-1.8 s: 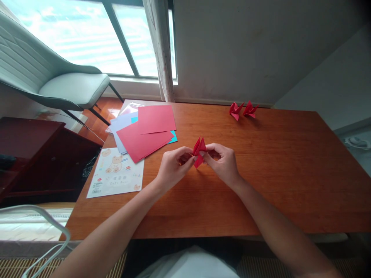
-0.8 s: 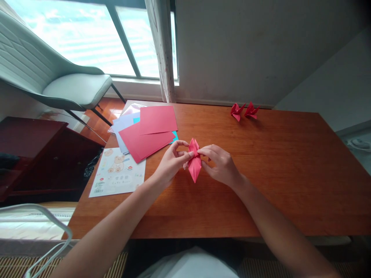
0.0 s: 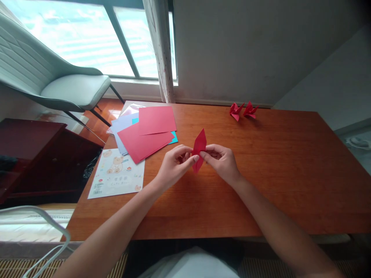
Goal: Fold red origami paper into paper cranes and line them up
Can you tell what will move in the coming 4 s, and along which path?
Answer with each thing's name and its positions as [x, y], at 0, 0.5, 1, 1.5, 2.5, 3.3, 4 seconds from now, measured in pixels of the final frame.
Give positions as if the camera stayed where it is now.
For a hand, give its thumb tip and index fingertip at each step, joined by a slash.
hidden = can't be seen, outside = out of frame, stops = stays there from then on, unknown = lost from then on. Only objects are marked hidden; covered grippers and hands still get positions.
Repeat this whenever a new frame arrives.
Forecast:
red origami paper crane: [199, 150] [198, 152] [195, 164] [191, 164] [194, 166] [196, 158] [194, 161]
left hand: [199, 156]/[197, 158] [200, 156]/[202, 159] [199, 157]/[199, 163] [193, 153]/[196, 158] [198, 157]/[195, 167] [199, 155]/[199, 160] [199, 157]/[196, 163]
right hand: [200, 154]/[199, 153] [198, 154]/[198, 154] [199, 158]/[192, 154] [202, 165]/[188, 160] [197, 157]/[200, 161] [199, 156]/[197, 148] [196, 165]/[195, 158]

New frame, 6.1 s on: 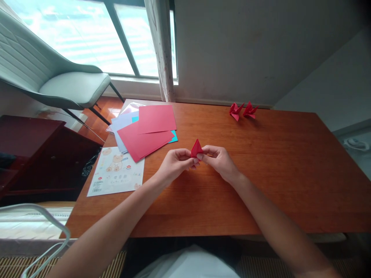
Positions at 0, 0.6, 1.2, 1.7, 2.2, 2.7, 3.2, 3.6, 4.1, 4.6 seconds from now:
red origami paper crane: [197, 150] [202, 161] [200, 163] [199, 161] [204, 160] [197, 152] [200, 151] [199, 152] [193, 153] [196, 152]
left hand: [202, 160]/[199, 161] [206, 166]/[204, 172] [208, 165]/[203, 172] [209, 169]/[205, 171] [207, 161]/[207, 173] [195, 158]/[200, 147] [198, 160]/[200, 147] [195, 155]/[197, 153] [196, 154]/[196, 153] [195, 151]/[194, 152]
right hand: [197, 156]/[196, 156] [200, 154]/[201, 156] [199, 155]/[200, 158] [200, 154]/[200, 157] [204, 149]/[202, 152] [199, 153]/[198, 148] [201, 153]/[198, 146] [202, 154]/[197, 147] [201, 159]/[194, 158] [204, 154]/[202, 146]

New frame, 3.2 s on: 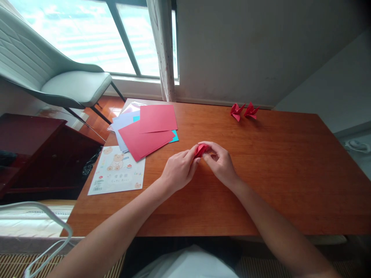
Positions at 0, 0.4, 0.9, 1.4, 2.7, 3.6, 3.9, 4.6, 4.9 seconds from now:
red origami paper crane: [201, 151] [200, 152] [194, 153] [197, 152] [195, 146] [198, 148] [199, 149] [202, 156] [204, 157]
left hand: [198, 160]/[200, 147] [196, 155]/[198, 153] [197, 154]/[197, 153] [196, 151]/[195, 152] [201, 157]/[197, 150] [201, 156]/[199, 161] [203, 158]/[203, 161] [207, 165]/[206, 171] [207, 165]/[206, 172]
right hand: [202, 153]/[198, 146] [203, 154]/[198, 147] [202, 159]/[195, 158] [204, 154]/[203, 147] [201, 151]/[198, 149] [199, 155]/[200, 155] [199, 156]/[201, 157] [198, 157]/[187, 156] [201, 154]/[187, 156]

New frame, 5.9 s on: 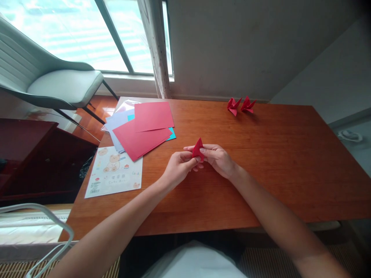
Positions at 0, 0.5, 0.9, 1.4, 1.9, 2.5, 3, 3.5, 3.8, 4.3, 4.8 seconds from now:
red origami paper crane: [198, 151] [200, 150] [203, 153] [202, 153] [199, 155] [194, 143] [194, 147] [201, 156] [196, 151] [197, 148] [199, 149]
left hand: [204, 159]/[204, 165] [206, 160]/[206, 166] [208, 161]/[207, 168] [207, 160]/[206, 168] [203, 155]/[202, 168] [198, 150]/[191, 165] [197, 153]/[189, 169] [204, 163]/[202, 172] [194, 157]/[192, 163] [194, 156]/[190, 162] [193, 151]/[194, 157]
right hand: [199, 150]/[189, 150] [197, 154]/[188, 149] [200, 148]/[190, 152] [201, 146]/[201, 152] [199, 147]/[199, 155] [197, 149]/[202, 160] [197, 151]/[199, 162] [201, 145]/[203, 154] [203, 144]/[204, 142] [198, 150]/[195, 144] [202, 151]/[196, 144]

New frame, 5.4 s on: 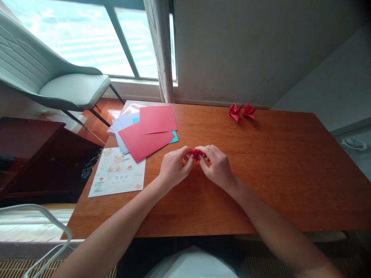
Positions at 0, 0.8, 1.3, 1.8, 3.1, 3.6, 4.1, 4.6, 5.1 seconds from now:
red origami paper crane: [197, 154] [197, 153] [195, 155] [199, 150] [197, 146] [198, 145] [185, 145] [195, 146] [198, 146]
left hand: [192, 157]/[193, 158] [192, 157]/[190, 163] [192, 156]/[193, 160] [195, 153]/[195, 157] [189, 146]/[185, 146] [184, 142]/[182, 144] [183, 144]/[179, 141] [188, 146]/[184, 147] [193, 150]/[188, 148]
right hand: [201, 157]/[194, 152] [199, 154]/[198, 152] [198, 156]/[194, 155] [208, 146]/[206, 149] [209, 142]/[207, 143] [214, 139]/[214, 141] [217, 141]/[208, 140] [204, 152]/[201, 144] [209, 143]/[207, 144]

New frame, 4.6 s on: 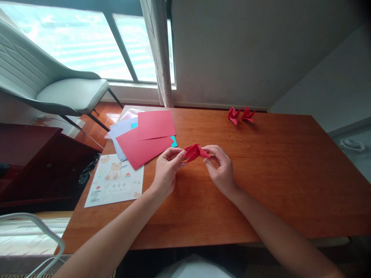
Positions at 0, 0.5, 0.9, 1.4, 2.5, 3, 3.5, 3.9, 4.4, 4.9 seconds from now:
red origami paper crane: [195, 152] [198, 152] [202, 156] [203, 157] [202, 157] [203, 158] [196, 158] [196, 158] [198, 165] [199, 162]
left hand: [188, 152]/[184, 153] [193, 157]/[188, 154] [193, 158]/[190, 157] [189, 157]/[185, 156] [189, 156]/[186, 157] [196, 161]/[194, 158] [192, 157]/[189, 155] [193, 156]/[189, 156] [192, 162]/[191, 162] [193, 161]/[190, 163]
right hand: [204, 159]/[201, 150] [209, 149]/[206, 150] [212, 147]/[212, 150] [217, 145]/[216, 150] [213, 146]/[212, 151] [212, 145]/[212, 153] [208, 149]/[206, 147] [202, 157]/[202, 154] [204, 158]/[200, 161] [206, 157]/[199, 158]

